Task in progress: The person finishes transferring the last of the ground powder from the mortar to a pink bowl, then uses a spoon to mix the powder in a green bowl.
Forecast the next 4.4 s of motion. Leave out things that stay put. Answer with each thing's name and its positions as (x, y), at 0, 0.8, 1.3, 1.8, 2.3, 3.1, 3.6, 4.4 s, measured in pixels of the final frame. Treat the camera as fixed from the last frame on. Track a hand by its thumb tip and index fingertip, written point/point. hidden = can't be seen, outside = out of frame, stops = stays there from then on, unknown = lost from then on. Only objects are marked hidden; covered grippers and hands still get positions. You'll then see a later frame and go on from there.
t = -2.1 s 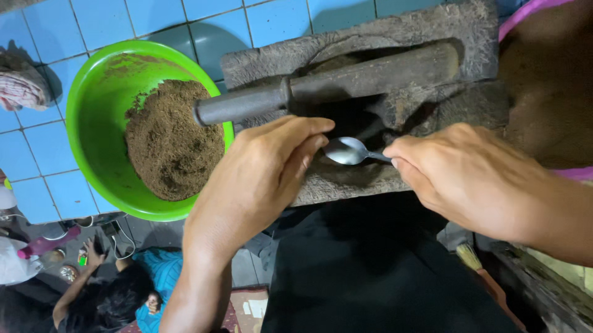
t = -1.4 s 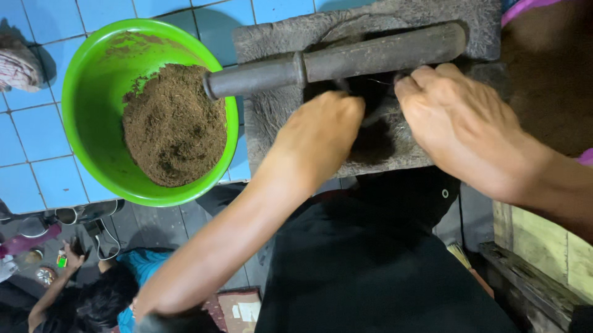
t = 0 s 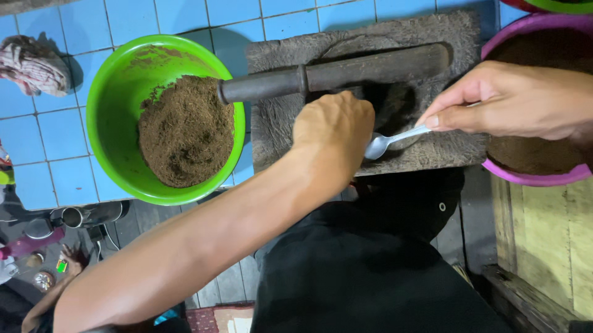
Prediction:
metal spoon: (395, 139) (558, 146) outside outside (577, 77) outside (582, 172) (573, 111)
left hand: (335, 131)/(352, 134) (516, 94)/(518, 92) (587, 123)/outside (544, 91)/(562, 67) (525, 78)/(537, 55) (532, 84)/(544, 64) (531, 87)/(546, 67) (535, 83)/(546, 57)
right hand: (433, 127)/(419, 139) outside outside outside (580, 117)/(576, 101) outside (577, 211)/(585, 191) (562, 156)/(571, 135)

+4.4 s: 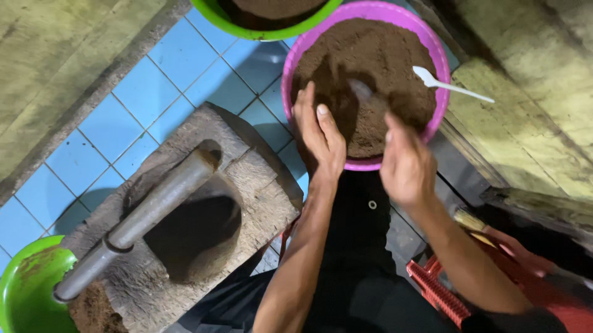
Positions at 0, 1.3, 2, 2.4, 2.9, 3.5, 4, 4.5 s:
metal spoon: (373, 100) (172, 211) outside (62, 321) (37, 321) (59, 295) (58, 292) (59, 331)
left hand: (319, 109)/(312, 84) outside outside outside outside outside outside outside
right hand: (393, 139)/(387, 118) (232, 230)/(212, 202) outside (80, 311)/(84, 302) (62, 311)/(63, 305) (69, 282)/(78, 274) (67, 278)/(78, 273) (75, 307)/(71, 310)

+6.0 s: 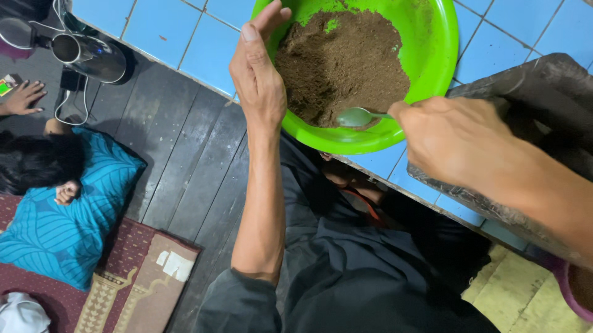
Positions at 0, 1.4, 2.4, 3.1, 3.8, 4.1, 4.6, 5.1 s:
metal spoon: (374, 115) (331, 47) (357, 10) (358, 3) (375, 30) (366, 22) (360, 48) (347, 39)
left hand: (248, 33)/(278, 6) (229, 37)/(274, 5) (232, 31)/(279, 1) (234, 29)/(278, 4) (264, 26)/(290, 1) (272, 38)/outside (271, 28)/outside (262, 36)/(285, 6)
right hand: (430, 132)/(406, 122) (375, 51)/(350, 41) (395, 46)/(382, 17) (393, 0)/outside (407, 40)/(408, 37) (411, 59)/(408, 39) (403, 79)/(397, 60) (393, 56)/(371, 34)

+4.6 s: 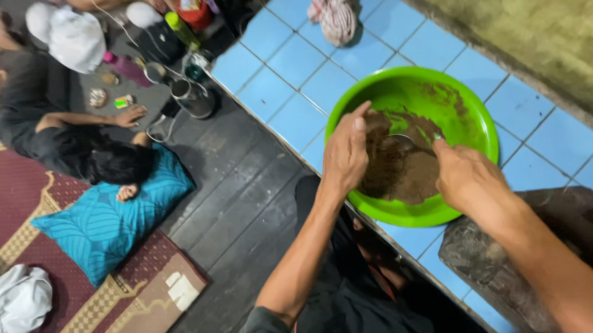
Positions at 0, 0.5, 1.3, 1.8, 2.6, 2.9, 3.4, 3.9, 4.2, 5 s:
metal spoon: (415, 146) (405, 137) (441, 147) (441, 159) (442, 183) (447, 179) (445, 186) (442, 193) (459, 194) (516, 198)
left hand: (360, 123)/(371, 105) (354, 126)/(369, 109) (381, 131)/(396, 118) (386, 134)/(401, 124) (409, 148)/(427, 135) (404, 152)/(417, 130) (418, 151)/(431, 144) (412, 156)/(425, 139) (419, 153)/(429, 135) outside
right hand: (448, 177)/(445, 162) (442, 158)/(425, 138) (481, 157)/(470, 162) (451, 189)/(442, 178) (471, 186)/(479, 198) (469, 178)/(471, 190) (458, 186)/(449, 197) (464, 185)/(460, 194) (455, 186)/(448, 186) outside

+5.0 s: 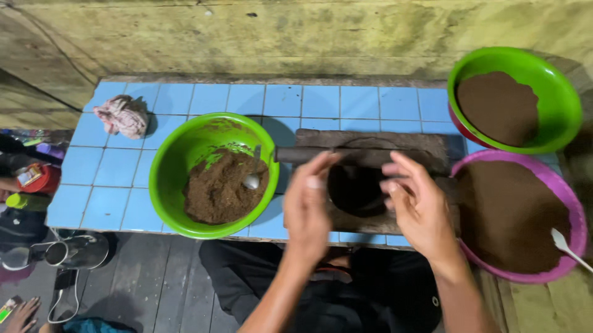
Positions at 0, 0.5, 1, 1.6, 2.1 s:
metal spoon: (255, 168) (255, 168) (255, 168) (244, 165) (232, 159)
left hand: (308, 178)/(327, 151) (433, 188)/(427, 131) (314, 157)/(331, 124) (233, 148)/(225, 150) (227, 161)/(228, 164)
right hand: (391, 181)/(391, 156) (446, 164)/(419, 128) (366, 153)/(371, 120) (233, 149)/(241, 162) (237, 159)/(241, 159)

